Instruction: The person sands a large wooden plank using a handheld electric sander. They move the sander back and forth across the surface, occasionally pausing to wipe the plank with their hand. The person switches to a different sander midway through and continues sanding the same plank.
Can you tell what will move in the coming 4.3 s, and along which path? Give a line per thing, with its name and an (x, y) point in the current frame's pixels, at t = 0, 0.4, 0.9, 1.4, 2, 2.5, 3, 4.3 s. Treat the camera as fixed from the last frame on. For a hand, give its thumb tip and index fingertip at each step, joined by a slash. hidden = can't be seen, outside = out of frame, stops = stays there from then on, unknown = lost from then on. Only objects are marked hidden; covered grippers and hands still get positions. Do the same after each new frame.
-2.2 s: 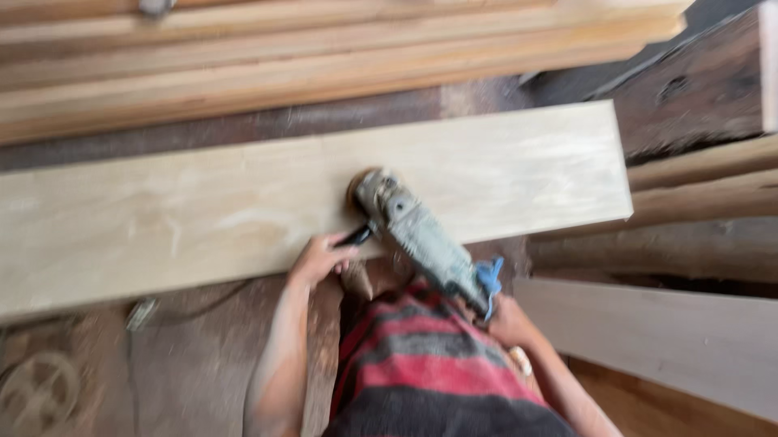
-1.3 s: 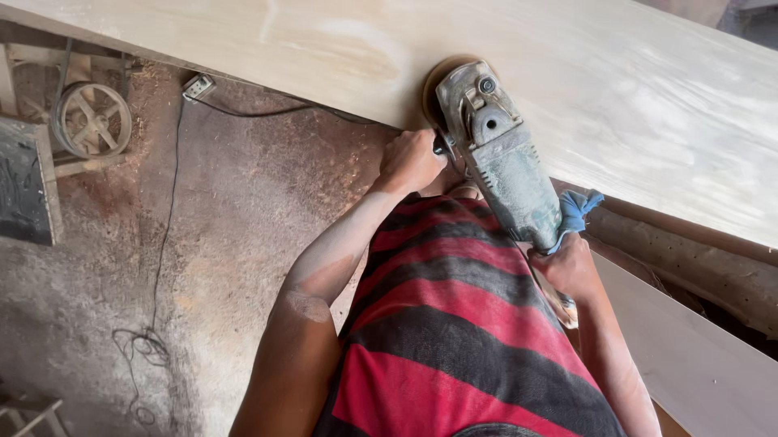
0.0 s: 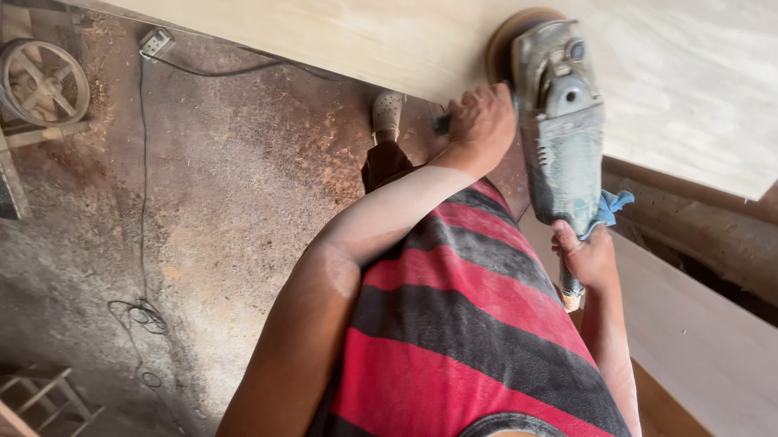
gray-green electric disc sander: (568, 134) (596, 150) (480, 127) (528, 147) (485, 58) (590, 56) (662, 89) (509, 19)
left hand: (500, 102)/(494, 96) (536, 112)/(535, 99) (418, 109)/(407, 102) (466, 125)/(454, 110) (419, 32)/(410, 18) (534, 20)/(527, 9) (624, 35)/(615, 27) outside
right hand: (558, 218)/(564, 221) (563, 231)/(560, 235) (495, 211)/(516, 191) (515, 223)/(525, 224) (496, 163)/(523, 167) (567, 156)/(578, 172) (615, 173)/(609, 187) (505, 127)/(522, 144)

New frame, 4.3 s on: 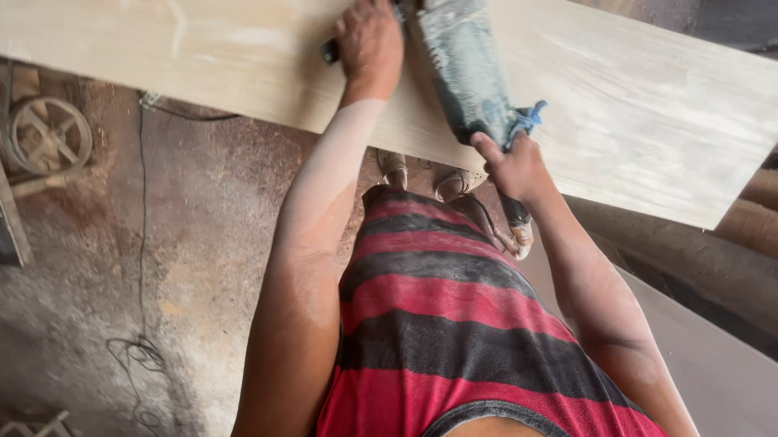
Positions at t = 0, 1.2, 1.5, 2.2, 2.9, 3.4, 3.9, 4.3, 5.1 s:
gray-green electric disc sander: (458, 36) (580, 72) (579, 37) (566, 74) (570, 121) (552, 148) (578, 146) (526, 128) (407, 44)
left hand: (384, 13)/(379, 6) (523, 27)/(521, 17) outside (511, 27)/(516, 10) (525, 70)/(525, 60) (517, 100)/(514, 93) (521, 98)/(519, 92) (452, 95)/(448, 85) (331, 30)/(324, 26)
right hand: (478, 137)/(500, 149) (567, 163)/(585, 180) (565, 146)/(568, 168) (556, 166)/(568, 179) (549, 208)/(549, 226) (530, 236)/(536, 250) (538, 230)/(546, 242) (513, 223)/(529, 232) (434, 142)/(458, 160)

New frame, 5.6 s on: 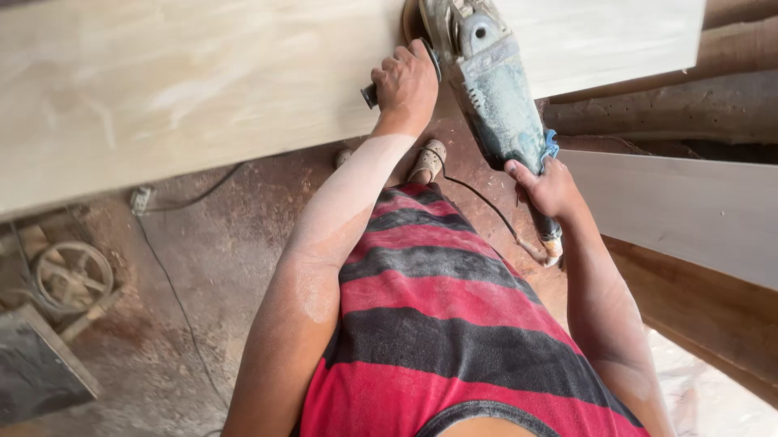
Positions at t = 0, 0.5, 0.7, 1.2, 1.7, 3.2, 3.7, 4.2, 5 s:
gray-green electric disc sander: (492, 79) (511, 68) (522, 68) (482, 86) (382, 138) (425, 71) (404, 85) (327, 106) (469, 123)
left hand: (417, 61)/(410, 56) (437, 46)/(430, 41) (454, 36)/(447, 30) (414, 62)/(414, 57) (322, 145)/(313, 137) (370, 48)/(371, 53) (346, 75)/(334, 69) (266, 113)/(260, 106) (413, 111)/(405, 100)
right hand: (508, 163)/(527, 185) (520, 160)/(530, 181) (518, 163)/(525, 181) (489, 184)/(498, 200) (423, 213)/(441, 219) (451, 163)/(463, 186) (439, 173)/(450, 181) (378, 178)/(403, 174) (491, 203)/(498, 215)

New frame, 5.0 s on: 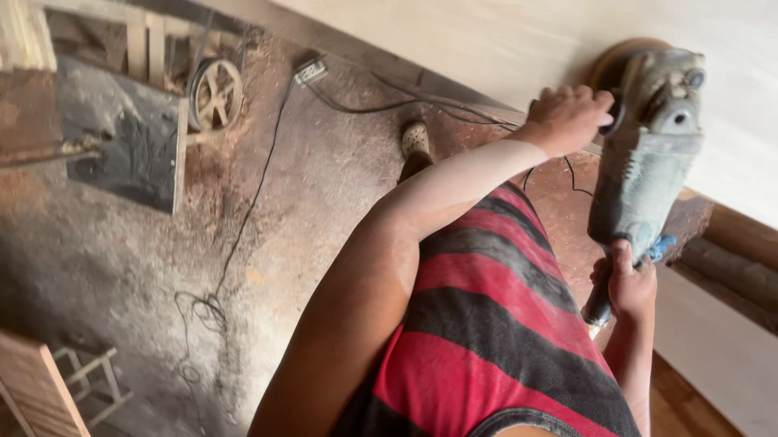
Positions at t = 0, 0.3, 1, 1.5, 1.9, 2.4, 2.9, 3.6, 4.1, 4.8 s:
gray-green electric disc sander: (650, 158) (582, 142) (438, 55) (543, 94) (617, 113) (500, 91) (350, 19) (483, 104) (565, 154) (559, 198)
left hand: (603, 119)/(597, 104) (525, 101)/(522, 94) (367, 23)/(364, 13) (484, 53)/(480, 54) (567, 74)/(565, 58) (443, 58)/(434, 56) outside (424, 68)/(419, 62) (514, 104)/(508, 92) (522, 143)/(519, 135)
right hand: (619, 240)/(611, 254) (565, 229)/(560, 244) (465, 150)/(483, 141) (543, 187)/(540, 199) (596, 210)/(576, 228) (506, 183)/(503, 194) (381, 109)/(407, 130) (478, 194)/(487, 207) (545, 233)/(541, 250) (527, 268)/(522, 278)

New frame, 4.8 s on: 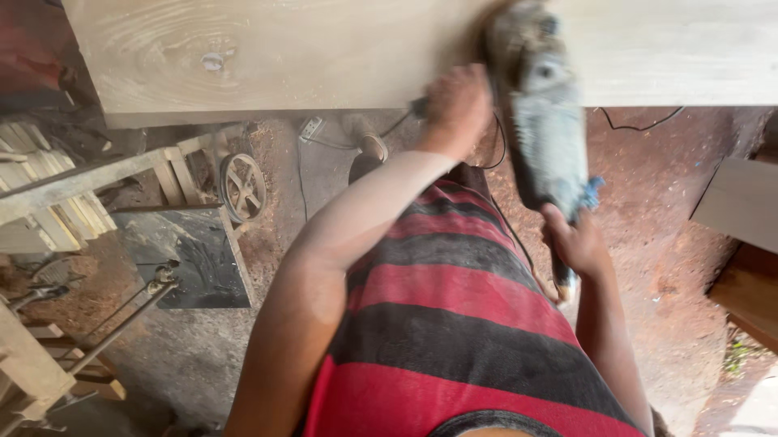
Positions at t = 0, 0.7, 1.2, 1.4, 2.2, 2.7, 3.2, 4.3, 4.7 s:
gray-green electric disc sander: (545, 119) (575, 81) (593, 116) (483, 105) (487, 95) (333, 103) (230, 95) (390, 57) (463, 67)
left hand: (477, 86)/(471, 79) (500, 43)/(493, 38) (529, 73)/(519, 70) (409, 83)/(402, 79) (423, 93)/(417, 79) (273, 101)/(254, 89) (181, 113)/(174, 115) (327, 63)/(313, 51) (398, 57)/(392, 49)
right hand: (548, 207)/(551, 218) (579, 180)/(586, 196) (576, 209)/(571, 224) (507, 193)/(520, 204) (521, 188)/(518, 199) (395, 177)/(404, 189) (301, 155)/(339, 159) (438, 140)/(461, 152) (498, 153)/(506, 172)

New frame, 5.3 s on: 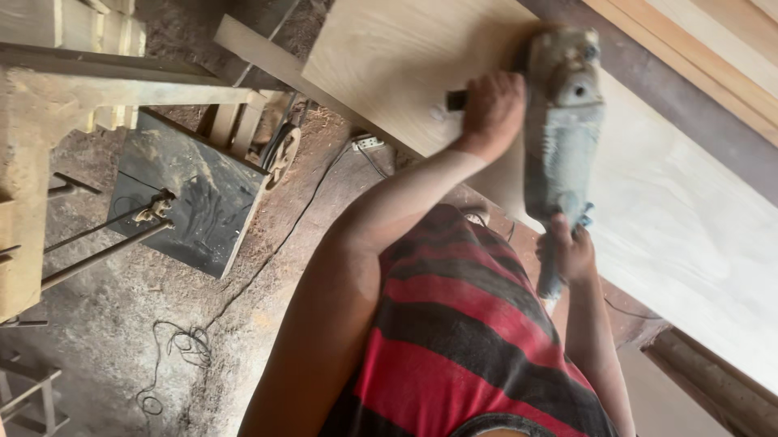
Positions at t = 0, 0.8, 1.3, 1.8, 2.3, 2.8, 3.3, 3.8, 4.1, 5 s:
gray-green electric disc sander: (566, 131) (497, 48) (539, 106) (490, 54) (562, 109) (591, 176) (490, 85) (559, 138) (624, 187) (698, 263)
left hand: (513, 91)/(507, 92) (424, 18)/(420, 19) (478, 68)/(474, 68) (415, 10)/(415, 9) (498, 72)/(493, 76) (547, 133)/(540, 121) (425, 50)/(417, 50) (504, 105)/(492, 99) (583, 146)/(573, 136) (618, 178)/(639, 137)
right hand: (561, 216)/(550, 229) (514, 142)/(517, 168) (543, 192)/(533, 209) (507, 137)/(516, 161) (559, 202)/(552, 216) (568, 251)/(558, 255) (501, 179)/(522, 165) (567, 227)/(596, 206) (602, 262)/(593, 274) (654, 321)/(637, 323)

